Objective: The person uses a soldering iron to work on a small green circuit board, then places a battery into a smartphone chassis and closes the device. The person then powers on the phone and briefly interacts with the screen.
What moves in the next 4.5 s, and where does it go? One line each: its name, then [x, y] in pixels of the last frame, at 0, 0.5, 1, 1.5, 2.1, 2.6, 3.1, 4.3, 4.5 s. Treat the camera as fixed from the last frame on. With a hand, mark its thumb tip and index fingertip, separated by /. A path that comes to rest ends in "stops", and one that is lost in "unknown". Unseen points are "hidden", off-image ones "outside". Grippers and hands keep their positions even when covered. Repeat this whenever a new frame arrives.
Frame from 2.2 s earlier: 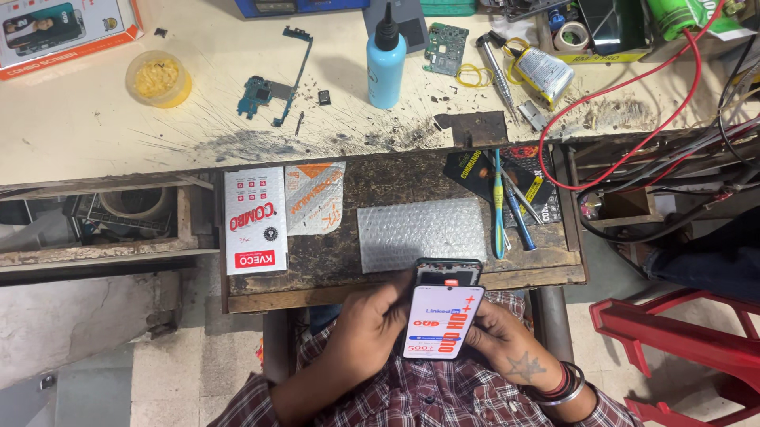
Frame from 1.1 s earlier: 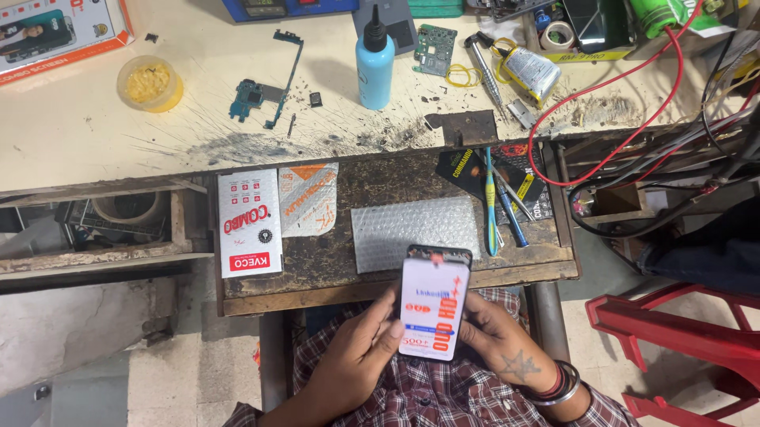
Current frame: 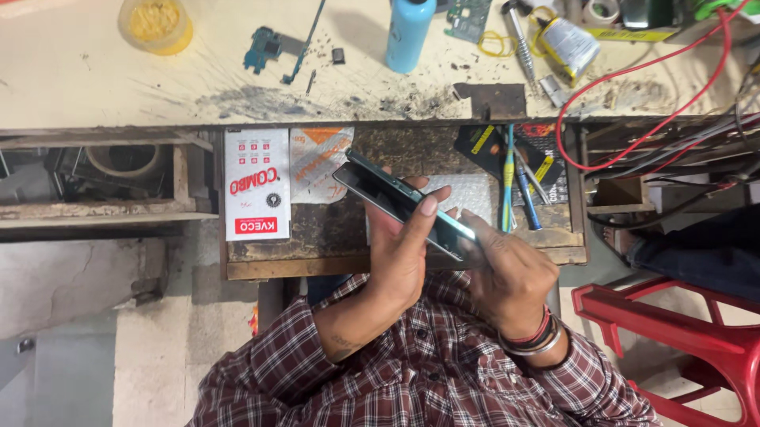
teal smartphone with replacement screen: [406, 208] [407, 207] [408, 218] [411, 217] [415, 218] [419, 218] [409, 218] [421, 212] [446, 213]
left hand: [427, 207]/[390, 170] [428, 207]/[386, 172] [430, 215]/[394, 175] [443, 218]/[394, 175] [455, 223]/[409, 181] [443, 217]/[408, 182] [428, 211]/[402, 175] [460, 219]/[426, 187] [480, 237]/[416, 183]
right hand: [468, 240]/[471, 214] [463, 242]/[472, 201] [468, 232]/[469, 217] [466, 246]/[476, 205] [466, 241]/[475, 202] [469, 256]/[483, 212] [475, 246]/[474, 217] [463, 259]/[474, 221] [470, 261]/[482, 223]

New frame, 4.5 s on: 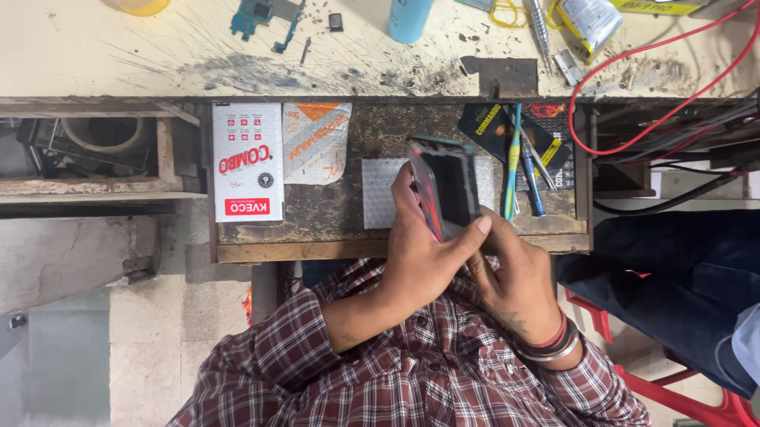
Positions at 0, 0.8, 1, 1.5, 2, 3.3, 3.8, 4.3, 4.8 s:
teal smartphone with replacement screen: [446, 196] [481, 275] [487, 280] [466, 283] [418, 272] [423, 252] [418, 255] [414, 241] [403, 210]
left hand: [482, 222]/[416, 164] [439, 273]/[448, 233] [446, 284]/[454, 239] [428, 287]/[439, 238] [398, 276]/[405, 245] [385, 213]/[393, 203] [380, 220]/[392, 207] [385, 214]/[390, 188] [422, 232]/[396, 163]
right hand: [469, 246]/[483, 207] [481, 280]/[476, 253] [493, 273]/[491, 247] [465, 284]/[462, 255] [441, 279]/[434, 246] [435, 279]/[424, 242] [445, 288]/[433, 254] [444, 286]/[433, 271] [432, 269]/[434, 256]

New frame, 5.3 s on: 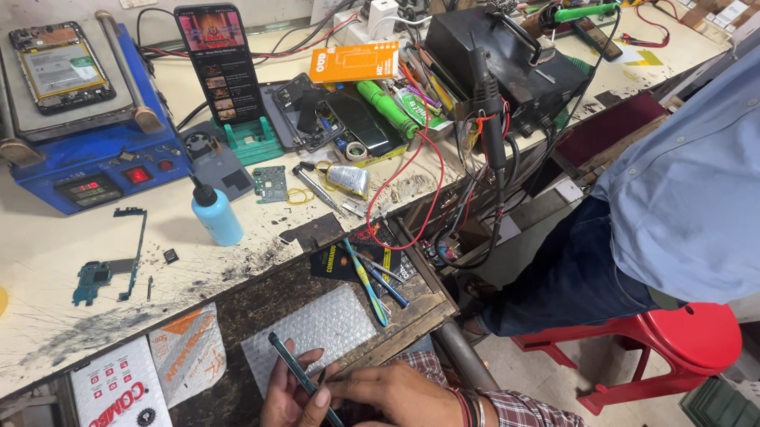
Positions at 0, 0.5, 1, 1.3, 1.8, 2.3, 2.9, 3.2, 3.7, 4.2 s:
teal smartphone with replacement screen: [306, 382] [297, 378] [313, 359] [315, 358] [300, 381] [300, 380] [316, 372] [315, 373] [312, 376] [321, 366]
left hand: [322, 389]/[289, 345] [302, 377]/[271, 355] [300, 375]/[281, 344] [300, 376]/[282, 349] [256, 374]/[302, 332] [255, 380]/[297, 333] [278, 367]/[324, 315] [268, 374]/[323, 316] [273, 376]/[323, 321] [293, 360]/[309, 318]
right hand: outside/[333, 394] outside/[322, 380] [349, 390]/[344, 370] [358, 379]/[342, 367] [350, 393]/[328, 389] [349, 406]/[325, 389] [371, 401]/[348, 389] [371, 402]/[349, 389] [370, 410]/[350, 396] [370, 397]/[357, 382]

